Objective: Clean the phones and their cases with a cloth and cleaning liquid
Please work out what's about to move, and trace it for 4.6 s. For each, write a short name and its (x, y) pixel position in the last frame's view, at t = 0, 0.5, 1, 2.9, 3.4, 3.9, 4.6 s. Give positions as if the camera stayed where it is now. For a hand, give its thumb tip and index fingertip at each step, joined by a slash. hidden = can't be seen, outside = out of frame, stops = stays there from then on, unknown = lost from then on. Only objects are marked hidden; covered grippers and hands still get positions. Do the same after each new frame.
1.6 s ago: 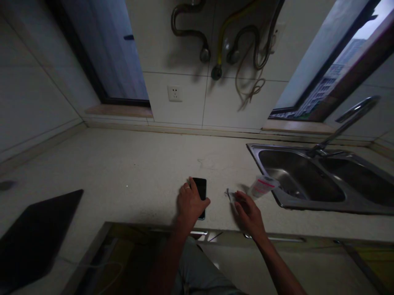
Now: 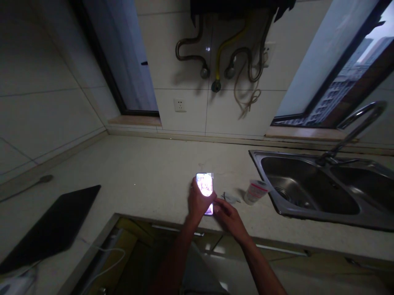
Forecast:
white smartphone: (205, 193) (201, 194) (202, 194) (203, 195) (203, 195) (204, 194) (204, 185)
teal phone case: hidden hidden (208, 195) (209, 196) (210, 195) (210, 194) (209, 185)
left hand: (211, 192)/(195, 177) (202, 184)/(194, 180) (196, 183)/(195, 180) unknown
right hand: (216, 209)/(213, 200) (212, 210)/(208, 197) (208, 213)/(205, 205) (208, 212)/(206, 210) (209, 215)/(205, 209) (210, 213)/(205, 206) (211, 206)/(206, 197)

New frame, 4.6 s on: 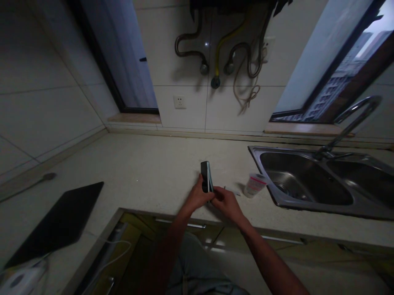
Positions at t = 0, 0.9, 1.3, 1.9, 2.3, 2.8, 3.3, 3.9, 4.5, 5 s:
white smartphone: (205, 179) (201, 189) (197, 189) (194, 189) stops
teal phone case: (210, 179) (216, 179) (219, 185) (213, 188) stops
left hand: (213, 195)/(209, 177) (202, 198)/(203, 186) (200, 184)/(196, 185) (193, 186)/(192, 184) (195, 187)/(195, 182) (198, 191)/(188, 183) (200, 195)/(188, 185) (187, 196)/(188, 191) (186, 198)/(189, 196) (187, 198)/(189, 196)
right hand: (212, 199)/(207, 191) (223, 192)/(218, 180) (223, 189)/(227, 183) (218, 201)/(222, 188) (220, 205)/(222, 190) (222, 208)/(222, 194) (221, 209)/(220, 195) (233, 199)/(231, 191) (228, 192)/(225, 190) (228, 192)/(225, 190)

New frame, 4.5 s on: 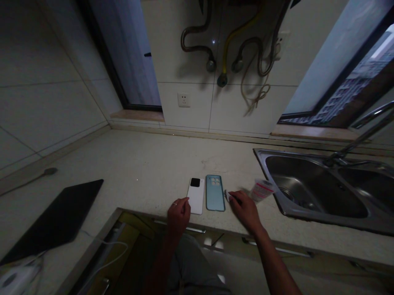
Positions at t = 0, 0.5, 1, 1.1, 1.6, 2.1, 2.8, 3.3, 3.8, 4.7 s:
small pale cleaning cloth: (228, 196) (229, 197) (228, 197) (228, 198) (236, 198) (236, 198) hidden hidden hidden (235, 183)
translucent cleaning liquid tube with pink label: (261, 191) (261, 191) (261, 191) (261, 191) (261, 191) (265, 191) (243, 193) (240, 191) (245, 193) (273, 194)
left hand: (186, 202)/(189, 199) (187, 202)/(190, 199) (187, 202)/(190, 199) (187, 202)/(190, 199) (188, 202)/(191, 199) (250, 201)/(240, 186) (229, 193)/(222, 184) (217, 186)/(220, 181) (214, 184)/(218, 184) (235, 183)/(230, 182)
right hand: (231, 197)/(228, 195) (231, 197)/(228, 195) (232, 197)/(228, 197) (233, 197)/(229, 197) (267, 206)/(266, 200) (262, 191)/(262, 186) (251, 192)/(246, 186) (247, 192)/(245, 186) (260, 194)/(253, 188) (285, 193)/(280, 190)

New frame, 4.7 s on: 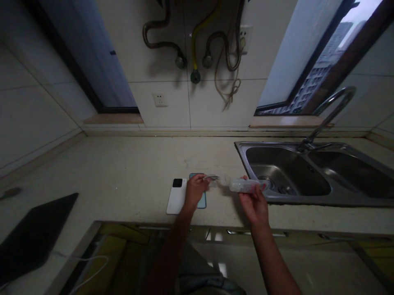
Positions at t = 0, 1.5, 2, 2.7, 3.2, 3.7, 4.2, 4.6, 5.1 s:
small pale cleaning cloth: (212, 180) (215, 178) (212, 186) (214, 190) (212, 192) (210, 190) (212, 197) (212, 197) (210, 190)
translucent cleaning liquid tube with pink label: (247, 186) (241, 174) (236, 177) (231, 178) (228, 180) (240, 177) (232, 179) (228, 182) (237, 173)
left hand: (211, 180)/(207, 179) (217, 183)/(216, 177) (211, 180)/(213, 180) (213, 186)/(210, 175) (210, 186)/(209, 177) (209, 185)/(209, 183) (215, 191)/(214, 182) (217, 194)/(217, 182) (212, 188)/(206, 180)
right hand: (256, 184)/(254, 181) (241, 174)/(243, 167) (229, 181)/(233, 171) (224, 183)/(228, 174) (222, 183)/(225, 175) (251, 172)/(247, 168) (228, 178)/(231, 173) (224, 182)/(228, 176) (231, 172)/(235, 167)

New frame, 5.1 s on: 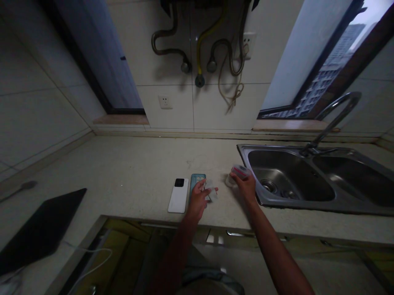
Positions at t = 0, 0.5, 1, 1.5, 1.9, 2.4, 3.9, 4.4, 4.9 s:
teal phone case: (196, 185) (196, 185) (196, 185) (199, 192) (202, 193) (204, 197) (199, 195) stops
small pale cleaning cloth: (211, 190) (204, 193) (211, 196) (212, 196) (211, 188) (211, 178) (202, 180) (198, 180) (201, 204)
left hand: (212, 189)/(207, 180) (203, 189)/(199, 179) (205, 187)/(204, 179) (192, 184)/(192, 185) (194, 182)/(200, 183) (197, 181)/(207, 180) (193, 179)/(204, 179) (189, 179)/(202, 176) (184, 180)/(196, 176)
right hand: (231, 173)/(236, 169) (233, 181)/(244, 171) (212, 190)/(214, 192) (211, 190)/(215, 191) (211, 183)/(215, 184) (211, 178)/(210, 173) (195, 203)/(199, 186) (186, 200)/(187, 185) (196, 232)/(193, 215)

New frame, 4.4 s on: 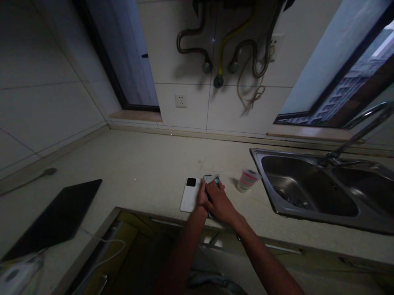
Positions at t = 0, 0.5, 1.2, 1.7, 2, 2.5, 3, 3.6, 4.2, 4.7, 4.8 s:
teal phone case: (211, 193) (212, 194) (213, 197) (215, 191) (212, 193) (213, 196) (213, 197) (215, 200) (220, 202) (217, 203) (216, 203)
small pale cleaning cloth: (213, 180) (217, 205) (218, 178) (212, 184) (206, 192) (212, 209) (220, 210) (227, 198) (233, 186) (216, 176) (210, 178)
left hand: (203, 178)/(216, 177) (198, 179)/(210, 177) (208, 181)/(217, 180) (208, 181)/(218, 179) (202, 180)/(213, 177) (202, 180)/(214, 178) (201, 180)/(212, 179) (207, 180)/(215, 182) (211, 183)/(218, 181) unknown
right hand: (201, 200)/(202, 185) (211, 234)/(208, 215) (206, 198)/(210, 184) (205, 198)/(203, 188) (203, 210)/(200, 203) (220, 219)/(216, 219) (219, 218)/(221, 217) (229, 203)/(227, 203) (238, 191)/(235, 185) (209, 192)/(208, 178) (206, 196)/(205, 180)

